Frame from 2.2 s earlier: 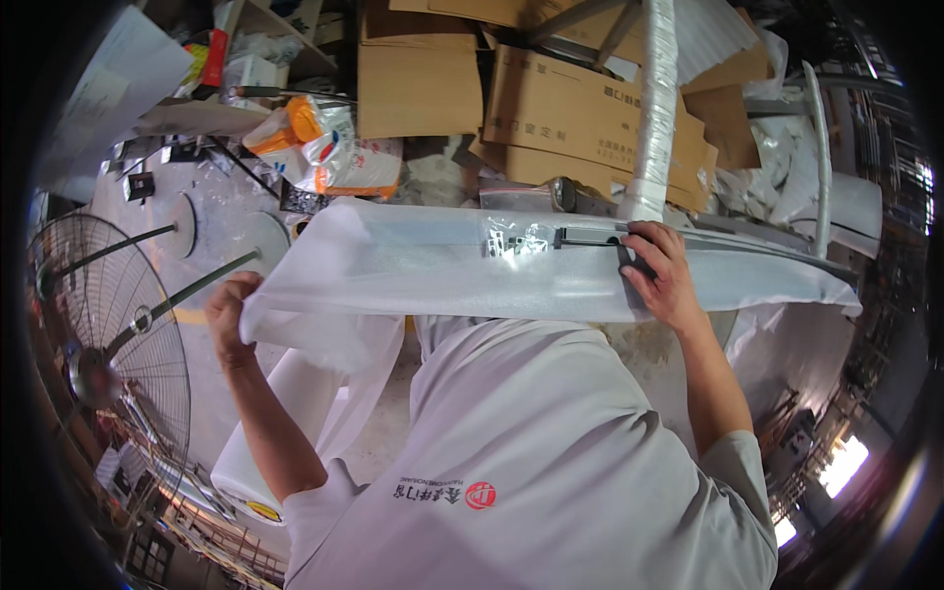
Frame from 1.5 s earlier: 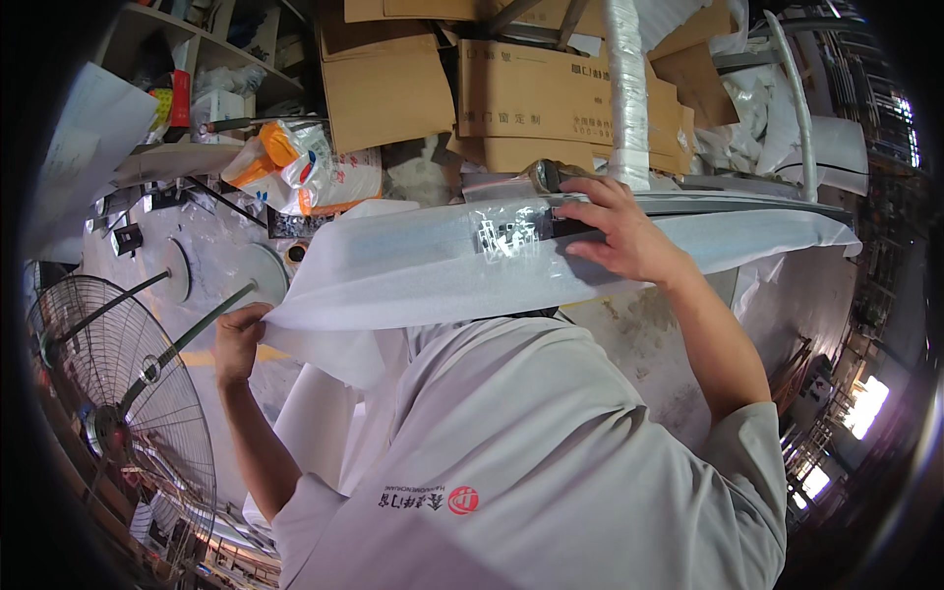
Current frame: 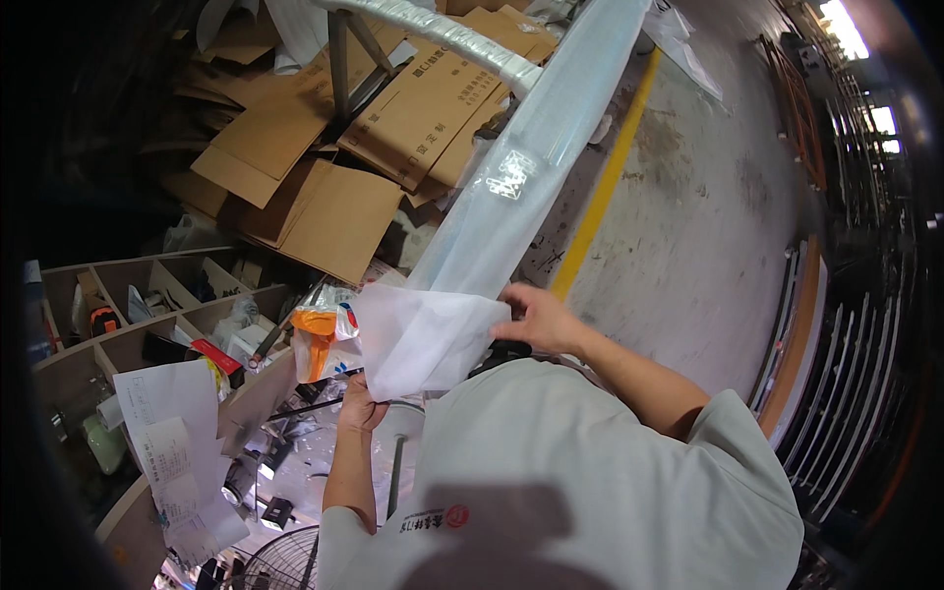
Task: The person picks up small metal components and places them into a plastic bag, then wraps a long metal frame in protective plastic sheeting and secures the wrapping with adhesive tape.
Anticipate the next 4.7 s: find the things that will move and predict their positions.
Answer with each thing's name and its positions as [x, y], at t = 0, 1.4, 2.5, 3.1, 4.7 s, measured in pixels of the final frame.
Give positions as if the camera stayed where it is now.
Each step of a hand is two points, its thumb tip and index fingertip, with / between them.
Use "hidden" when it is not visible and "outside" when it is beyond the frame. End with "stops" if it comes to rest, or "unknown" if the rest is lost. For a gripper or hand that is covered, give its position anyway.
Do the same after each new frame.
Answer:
white foam wrapping sheet: [534, 155] [523, 142] [520, 180] [532, 189] [567, 107]
small roll of clear wrapping film: hidden [113, 422] [114, 423] [454, 101] [525, 232]
left hand: [388, 387]/[388, 372] [368, 336]/[369, 323] [495, 306]/[495, 298] [472, 321]/[480, 303] [509, 214]/[523, 203]
right hand: [498, 323]/[500, 303] [451, 345]/[431, 319] [113, 414]/[110, 412] [444, 114]/[443, 98] [553, 207]/[520, 226]

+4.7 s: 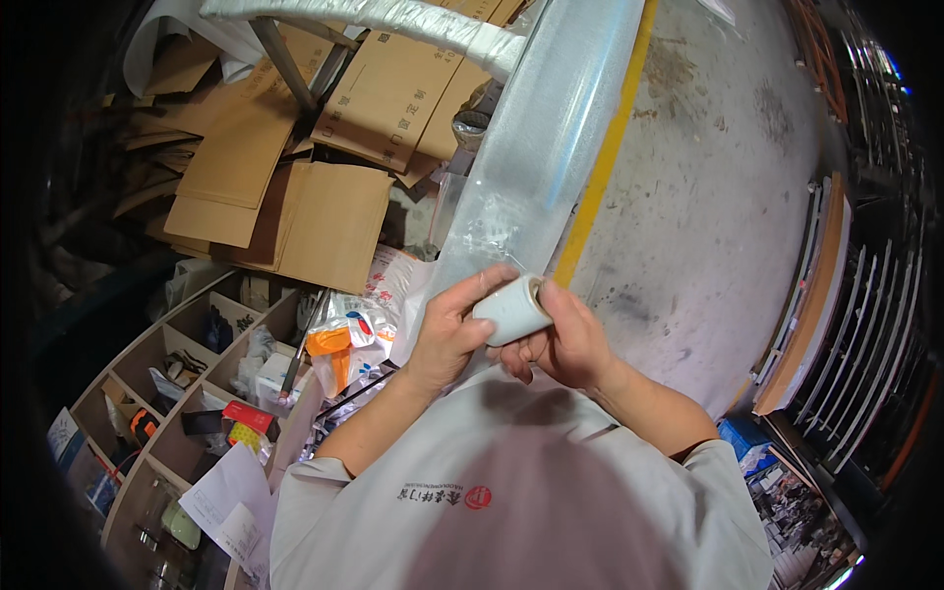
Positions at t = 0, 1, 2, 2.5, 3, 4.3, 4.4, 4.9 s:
small roll of clear wrapping film: [512, 310] [557, 278] [476, 238] [450, 223] [439, 213] [423, 248] [417, 253] [520, 305]
left hand: [487, 313]/[507, 268] [455, 211]/[461, 216] [470, 238]/[447, 207] [470, 235]/[441, 205] [466, 222]/[430, 185] [431, 242]/[441, 233] [428, 250]/[436, 237] [359, 284]/[380, 291]
right hand: [542, 289]/[506, 303] [552, 297]/[571, 251] [498, 266]/[490, 247] [601, 236]/[605, 220] [423, 243]/[450, 196] [515, 268]/[517, 243] [552, 272]/[565, 246] [498, 331]/[538, 271]

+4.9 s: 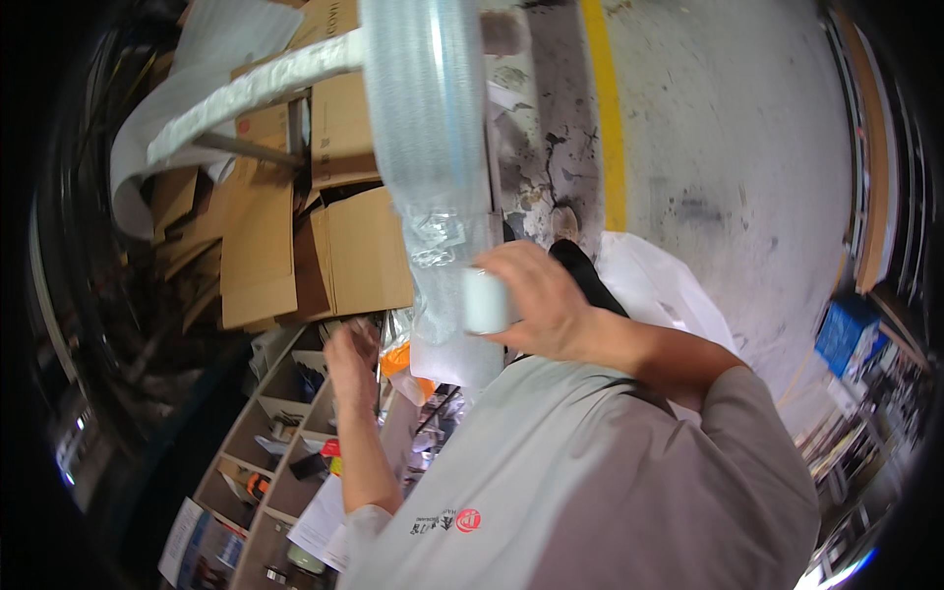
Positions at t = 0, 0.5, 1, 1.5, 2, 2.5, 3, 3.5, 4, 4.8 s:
small roll of clear wrapping film: [487, 299] [572, 304] [570, 322] [521, 329] [465, 336] [405, 343] [545, 304] [476, 286] [416, 270] [411, 246]
left hand: [361, 324]/[384, 321] [446, 316]/[462, 309] unknown
right hand: [478, 332]/[480, 263] [564, 335]/[576, 274] [569, 343]/[570, 293] [467, 317]/[451, 296] [471, 317]/[454, 297] [511, 328]/[505, 282] [553, 314]/[534, 274] [503, 265]/[483, 246] [522, 254]/[511, 229] [558, 240]/[543, 204]

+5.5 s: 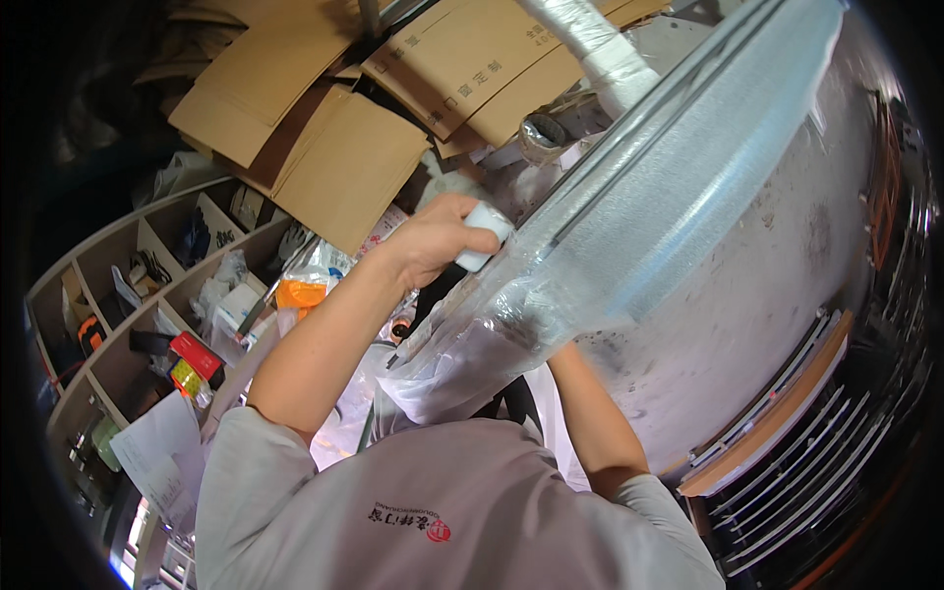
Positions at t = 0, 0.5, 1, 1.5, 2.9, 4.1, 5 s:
small roll of clear wrapping film: [482, 237] [536, 373] [477, 298] [431, 240] [556, 346] [755, 295] [864, 93]
left hand: [496, 248]/[503, 236] [535, 391]/[542, 343] [460, 227]/[475, 237] [440, 249]/[456, 220] [405, 239]/[424, 237] [846, 47]/[834, 30] unknown
right hand: [518, 290]/[526, 264] [531, 386]/[579, 369] [482, 276]/[508, 245] [528, 341]/[565, 317] [548, 354]/[555, 344] [765, 293]/[759, 289] [865, 79]/[859, 79]

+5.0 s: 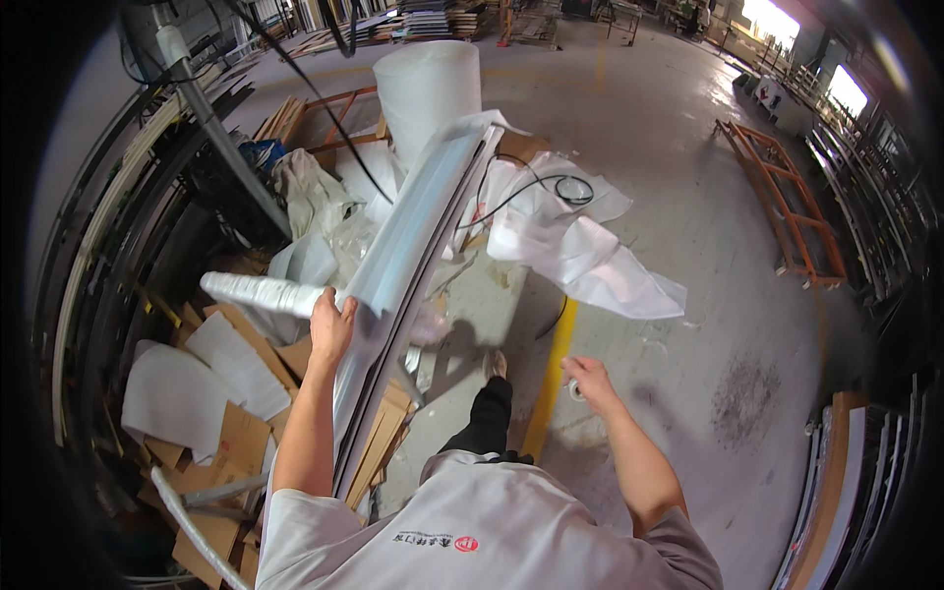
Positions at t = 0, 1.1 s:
white foam wrapping sheet: [381, 288] [460, 137]
left hand: [350, 298]/[336, 301] [437, 133]/[423, 135]
right hand: [565, 364]/[564, 369] [495, 93]/[494, 96]

